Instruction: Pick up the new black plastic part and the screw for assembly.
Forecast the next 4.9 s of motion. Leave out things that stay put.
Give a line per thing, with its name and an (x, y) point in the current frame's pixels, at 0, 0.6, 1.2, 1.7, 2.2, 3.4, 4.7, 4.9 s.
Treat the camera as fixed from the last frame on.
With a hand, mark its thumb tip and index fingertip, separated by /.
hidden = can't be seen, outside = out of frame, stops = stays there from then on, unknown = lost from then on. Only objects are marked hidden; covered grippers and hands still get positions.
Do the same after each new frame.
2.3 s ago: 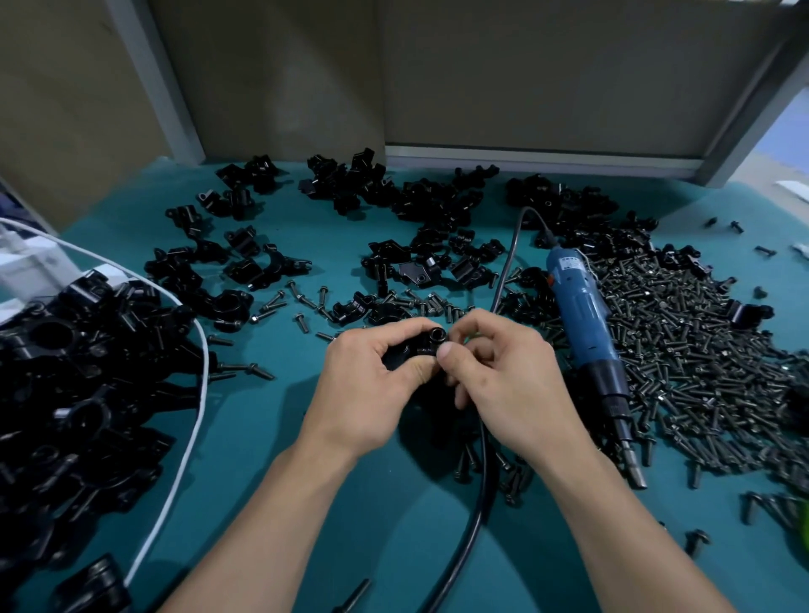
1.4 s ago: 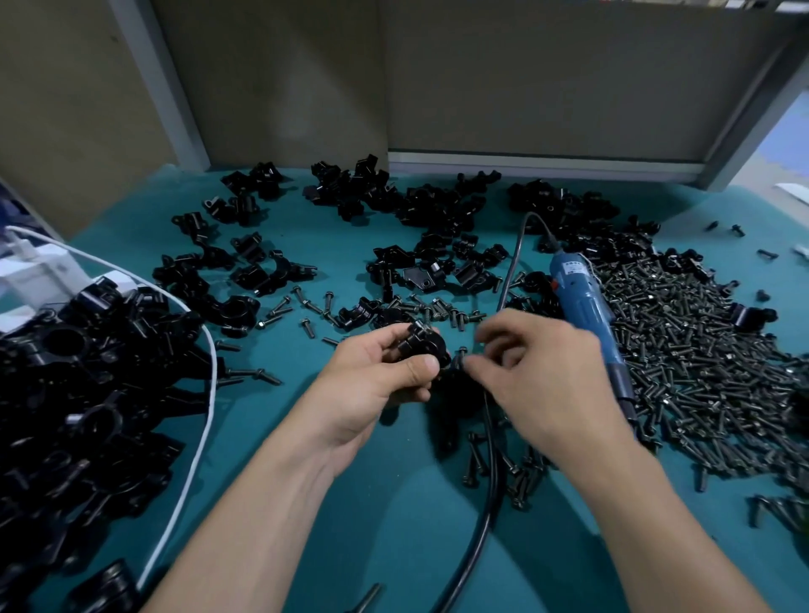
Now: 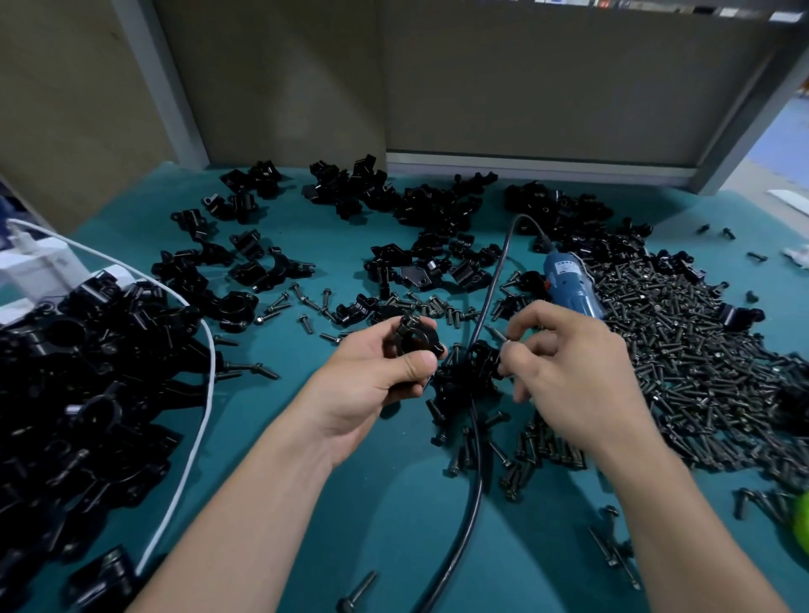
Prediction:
black plastic clamp: (416, 341) (425, 355) (427, 355) (430, 357) (428, 356) (416, 351) (430, 357) (426, 357)
dark metal screw: (497, 334) (460, 363) (459, 359) (459, 355) (455, 357) hidden hidden hidden
left hand: (436, 362)/(439, 329) (447, 386)/(452, 350) (449, 385)/(453, 348) (450, 386)/(456, 349) (449, 387)/(452, 349) (437, 381)/(438, 349) (451, 388)/(456, 350) (444, 389)/(446, 351)
right hand: (507, 347)/(504, 348) (473, 343)/(471, 380) (470, 340)/(476, 380) (465, 343)/(467, 372) (461, 360)/(457, 365) (452, 346)/(460, 372) (451, 341)/(472, 388) (459, 360)/(462, 375)

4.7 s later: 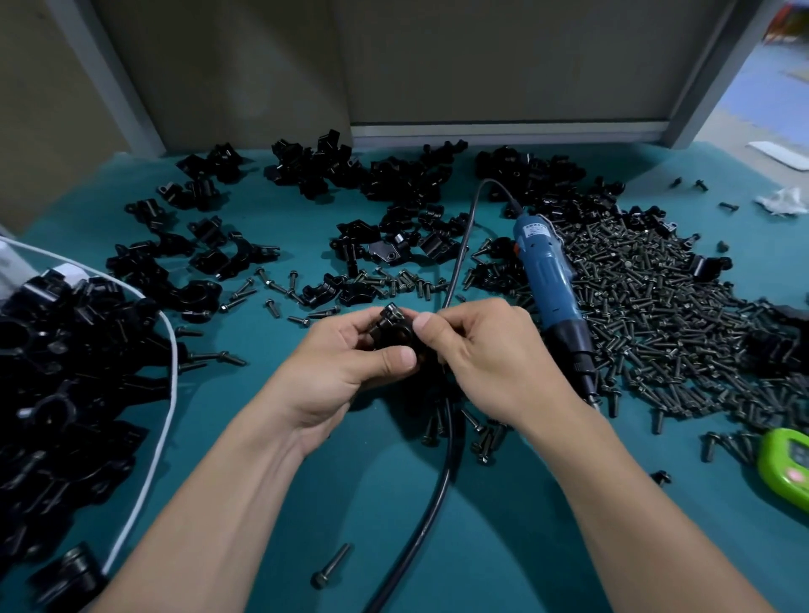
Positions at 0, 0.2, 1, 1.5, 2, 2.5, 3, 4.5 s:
black plastic clamp: (394, 330) (391, 331) (397, 330) (391, 334) (387, 333) (392, 338) (393, 336) (377, 337)
left hand: (415, 359)/(421, 321) (409, 361)/(411, 323) (414, 362)/(418, 325) (418, 369)/(422, 332) (413, 371)/(412, 326) (408, 381)/(412, 320) (383, 388)/(420, 329) (395, 364)/(403, 338)
right hand: (414, 312)/(440, 358) (425, 331)/(428, 345) (422, 314)/(441, 350) (419, 317)/(436, 356) (430, 335)/(423, 336) (425, 323)/(429, 345) (424, 317)/(425, 332) (403, 338)/(427, 370)

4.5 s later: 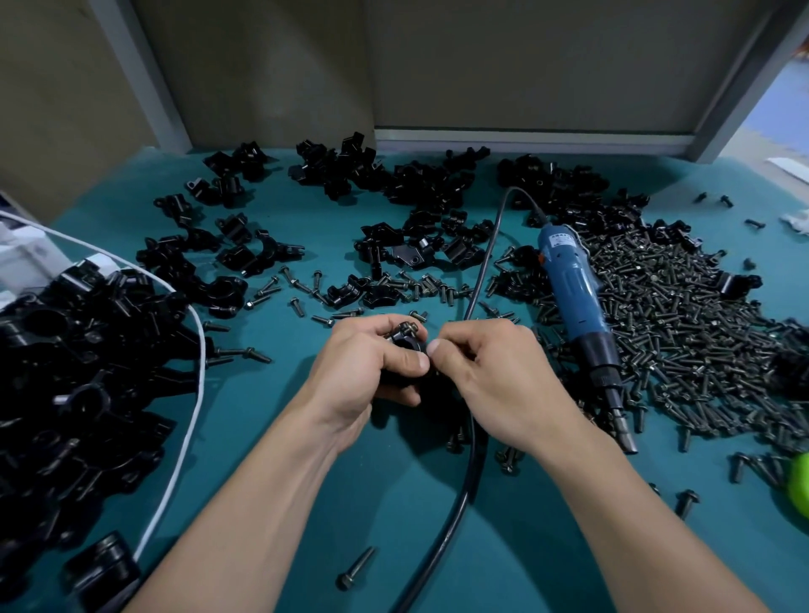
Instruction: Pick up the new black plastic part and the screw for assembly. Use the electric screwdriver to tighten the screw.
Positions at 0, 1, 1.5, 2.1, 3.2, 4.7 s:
black plastic clamp: (404, 341) (407, 335) (407, 332) (401, 331) (376, 317) (366, 316)
blue electric screwdriver: (583, 308) (583, 308) (583, 308) (576, 299) (551, 220) (548, 225)
left hand: (421, 368)/(431, 343) (427, 360)/(432, 336) (429, 358)/(434, 327) (419, 362)/(424, 336) (402, 346)/(409, 322) (397, 346)/(399, 320)
right hand: (430, 342)/(454, 376) (439, 343)/(442, 366) (435, 336)/(442, 362) (553, 317)/(599, 297) (504, 209)/(526, 208) (493, 217)/(521, 214)

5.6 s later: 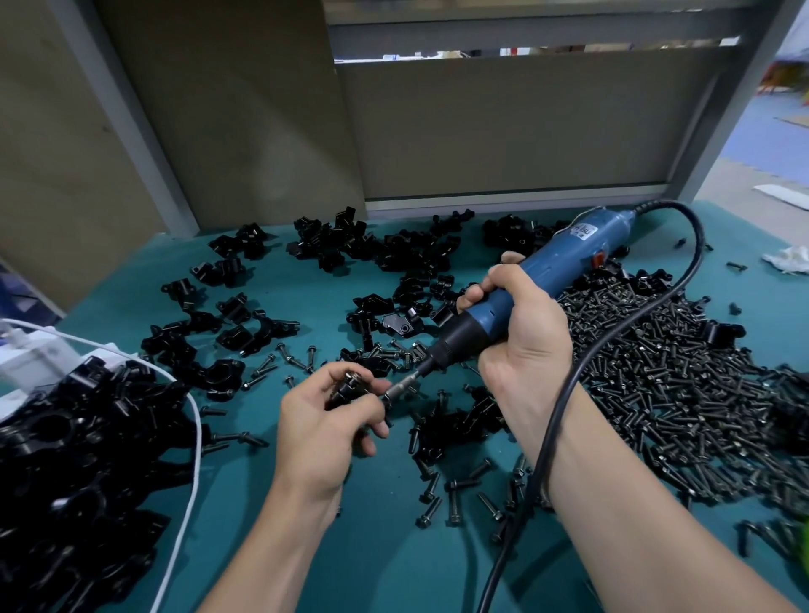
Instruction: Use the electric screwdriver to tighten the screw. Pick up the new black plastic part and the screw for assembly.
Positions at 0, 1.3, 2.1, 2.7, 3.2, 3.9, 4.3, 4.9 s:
black plastic clamp: (350, 392) (366, 410) (367, 419) (360, 419) (375, 421) (373, 418) (373, 402) (350, 378)
blue electric screwdriver: (528, 286) (518, 263) (524, 267) (520, 298) (517, 287) (520, 275) (536, 261) (531, 256)
dark metal screw: hidden hidden hidden (396, 407) hidden hidden hidden (373, 390)
left hand: (378, 413)/(380, 390) (370, 396)/(371, 388) (372, 390)/(384, 395) (372, 389)/(390, 393) (385, 421)/(385, 404) (382, 421)/(381, 405) (387, 429)/(399, 393) (366, 397)/(375, 379)
right hand: (476, 278)/(499, 262) (467, 272)/(493, 253) (473, 269)/(498, 252) (481, 281)/(502, 278) (478, 277)/(502, 275) (471, 274)/(490, 255) (481, 266)/(502, 247) (468, 273)/(488, 251)

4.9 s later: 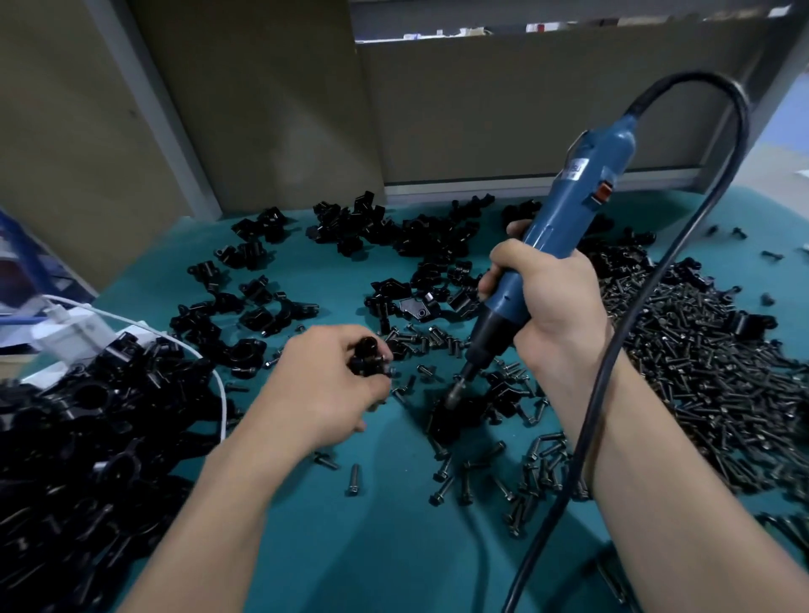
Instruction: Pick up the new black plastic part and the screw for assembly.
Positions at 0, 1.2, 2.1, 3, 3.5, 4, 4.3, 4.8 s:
black plastic clamp: (368, 359) (367, 355) (378, 366) (377, 357) (352, 369) (348, 375) (352, 374) (369, 377)
blue electric screwdriver: (551, 238) (502, 280) (509, 330) stops
dark metal screw: (389, 372) (397, 355) (404, 360) (410, 356) hidden hidden hidden hidden
left hand: (383, 378)/(392, 361) (395, 380)/(400, 343) (414, 383)/(411, 352) (408, 375)/(409, 357) (367, 337)/(375, 342) (365, 360)/(357, 344) (357, 344)/(368, 344) (380, 377)/(392, 351)
right hand: (487, 258)/(507, 235) (461, 279)/(470, 279) (403, 359)/(416, 367) (419, 360)/(410, 354) (475, 351)/(455, 357) (466, 348)/(461, 347) (412, 339)/(419, 340) (411, 330)/(404, 321)

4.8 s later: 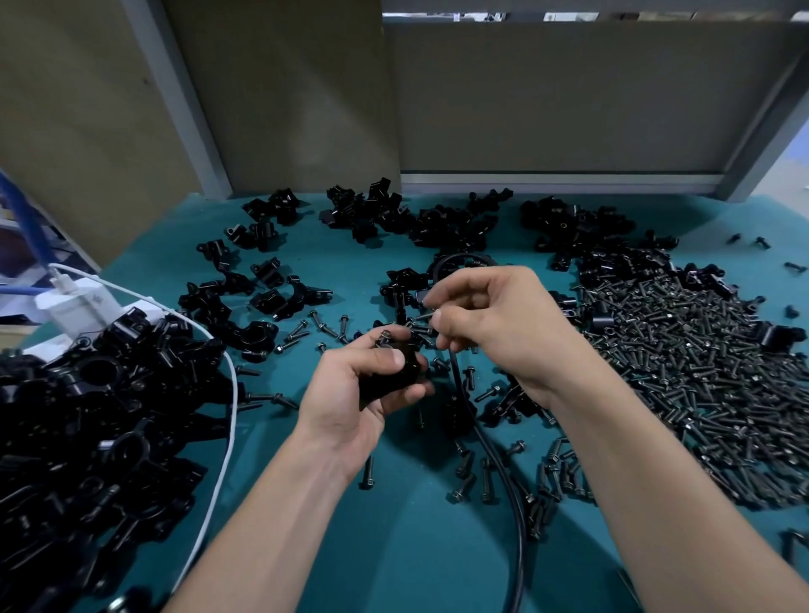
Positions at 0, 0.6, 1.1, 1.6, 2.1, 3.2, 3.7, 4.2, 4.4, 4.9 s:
dark metal screw: (421, 317) (411, 348) (405, 341) hidden hidden hidden hidden hidden hidden hidden
left hand: (402, 368)/(414, 342) (392, 365)/(402, 340) (397, 340)/(404, 332) (397, 339)/(409, 339) (400, 345)/(409, 341) (402, 358)/(400, 340) (394, 361)/(393, 339) (401, 365)/(400, 340) (400, 364)/(399, 342) (410, 370)/(409, 345)
right hand: (435, 321)/(429, 312) (419, 346)/(430, 345) (407, 344)/(420, 355) (409, 345)/(423, 361) (411, 346)/(426, 360) (414, 358)/(420, 376) (399, 357)/(417, 379) (422, 361)/(412, 376) (418, 372)/(411, 385) (418, 358)/(429, 384)

